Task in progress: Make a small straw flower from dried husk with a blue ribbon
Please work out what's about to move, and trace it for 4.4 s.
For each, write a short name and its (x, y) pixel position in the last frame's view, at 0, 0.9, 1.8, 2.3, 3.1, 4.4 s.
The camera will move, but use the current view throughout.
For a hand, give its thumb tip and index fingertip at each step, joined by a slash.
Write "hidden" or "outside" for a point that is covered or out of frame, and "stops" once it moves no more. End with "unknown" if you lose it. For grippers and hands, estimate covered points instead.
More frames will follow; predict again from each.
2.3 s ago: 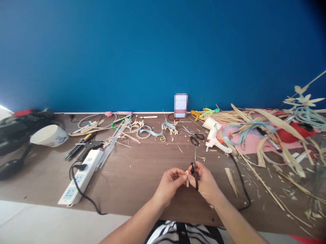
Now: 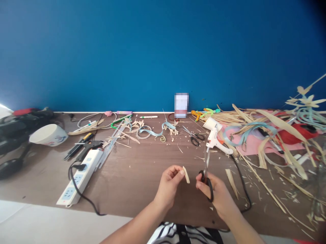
large black-handled scissors: (206, 174) (202, 169) (197, 170) (194, 163) (191, 159) (188, 163)
small bunch of dried husk pieces: (186, 175) (191, 182) (189, 187) (186, 174) (179, 149) (177, 151)
left hand: (185, 170)/(184, 175) (193, 185)/(194, 187) (188, 196)/(190, 196) (187, 174)/(185, 170) (180, 148)/(178, 149) (178, 150)/(176, 151)
right hand: (195, 182)/(197, 183) (192, 173)/(194, 172) (189, 188)/(188, 184) (186, 173)/(188, 167) (187, 165)/(190, 164) (186, 169)/(194, 173)

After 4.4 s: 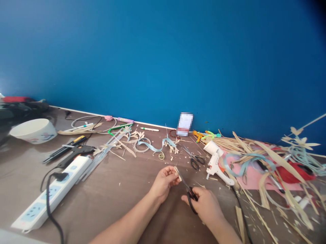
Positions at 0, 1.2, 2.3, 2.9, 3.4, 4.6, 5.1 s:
large black-handled scissors: (187, 189) (188, 193) (188, 192) (188, 193) (189, 193) (228, 209) (250, 218)
right hand: (184, 197)/(193, 204) (183, 200)/(188, 204) (184, 198)/(191, 206) (184, 199)/(191, 206) (184, 198)/(191, 207) (228, 217)/(233, 212) (256, 225)/(265, 230)

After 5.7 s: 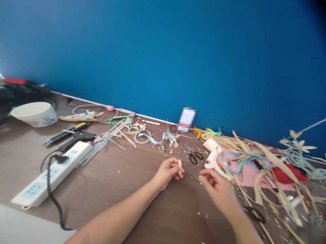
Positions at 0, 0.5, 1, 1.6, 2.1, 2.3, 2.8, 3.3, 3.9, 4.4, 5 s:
small bunch of dried husk pieces: (180, 167) (181, 164) (181, 165) (179, 164) (177, 164) (177, 166) (173, 162) (173, 162) (174, 162) (175, 164) (178, 169)
thin wooden stick: hidden hidden hidden hidden hidden hidden hidden hidden (281, 178) (184, 166) (188, 172)
small husk petal: hidden hidden (185, 168) (186, 165) (187, 163) (187, 166) (182, 160) (182, 161) (183, 161) (185, 163) (188, 172)
left hand: (182, 166)/(180, 166) (185, 168)/(183, 167) (185, 167)/(182, 167) (183, 166)/(179, 168) (187, 167)/(181, 169) (187, 169)/(181, 171) (182, 164)/(177, 165) (183, 165)/(178, 166) (183, 165)/(179, 166) (185, 167)/(181, 170) (188, 174)/(184, 176)
right hand: (203, 176)/(202, 174) (183, 162)/(183, 164) (186, 162)/(187, 166) (190, 161)/(190, 164) (186, 163)/(187, 166) (186, 164)/(186, 170) (197, 166)/(194, 169) (255, 199)/(256, 204) (274, 176)/(274, 173) (187, 167)/(185, 175) (188, 168)/(193, 184)

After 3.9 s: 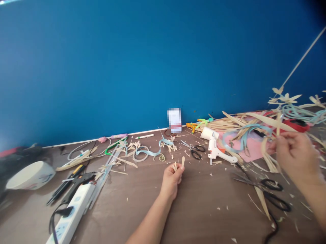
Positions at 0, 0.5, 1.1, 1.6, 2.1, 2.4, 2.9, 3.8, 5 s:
small bunch of dried husk pieces: (175, 167) (176, 169) (180, 172) (176, 170) (177, 169) (178, 170) (179, 171) (178, 170) (176, 168)
thin wooden stick: (278, 139) (186, 167) (191, 171) (193, 162) (187, 170) (188, 169) (209, 154) (191, 165) (187, 168)
small husk petal: (183, 162) (185, 164) (191, 171) (188, 165) (186, 165) (187, 163) (188, 166) (187, 166) (187, 162)
left hand: (184, 166)/(181, 169) (186, 168)/(185, 172) (191, 174)/(190, 177) (186, 169)/(184, 173) (188, 170)/(187, 172) (188, 170)/(189, 173) (188, 171)/(185, 176) (187, 170)/(186, 175) (186, 168)/(186, 172)
right hand: (271, 139)/(270, 137) (187, 167)/(190, 175) (189, 168)/(199, 181) (194, 159)/(200, 168) (187, 167)/(193, 179) (187, 167)/(195, 178) (199, 148)/(210, 159) (189, 158)/(199, 169) (185, 167)/(191, 175)

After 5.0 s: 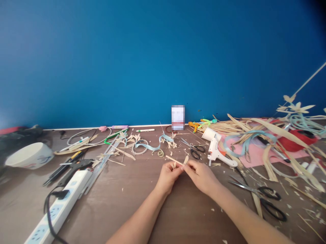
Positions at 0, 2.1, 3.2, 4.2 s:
thin wooden stick: (185, 166) (195, 156) hidden (226, 158)
small husk petal: (186, 161) (183, 161) (183, 162) (192, 163)
right hand: (183, 165)/(189, 174) (184, 155)/(187, 157) unknown

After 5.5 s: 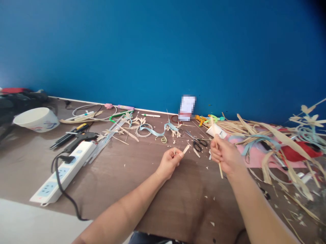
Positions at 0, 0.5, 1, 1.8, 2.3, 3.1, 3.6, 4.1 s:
small bunch of dried husk pieces: (175, 154) (176, 158) (179, 157) (175, 153) (177, 153) (181, 154) (184, 154) (184, 154)
thin wooden stick: (218, 150) (188, 159) (191, 161) (228, 153) (207, 153) (199, 155) (202, 153) (204, 156)
small husk petal: (186, 149) (187, 156) (192, 154) (187, 152) (194, 152) hidden hidden hidden
left hand: (184, 154)/(180, 158) (188, 158)/(184, 162) (188, 159)/(186, 162) (185, 156)/(181, 158) (185, 155)/(184, 157) (187, 154)/(187, 148) (188, 156)/(186, 158) (189, 157)/(185, 159)
right hand: (209, 136)/(209, 148) (187, 153)/(191, 168) (188, 158)/(188, 167) (220, 140)/(221, 151) (196, 147)/(198, 152) (188, 149)/(189, 153) (191, 149)/(192, 151) (193, 151)/(195, 152)

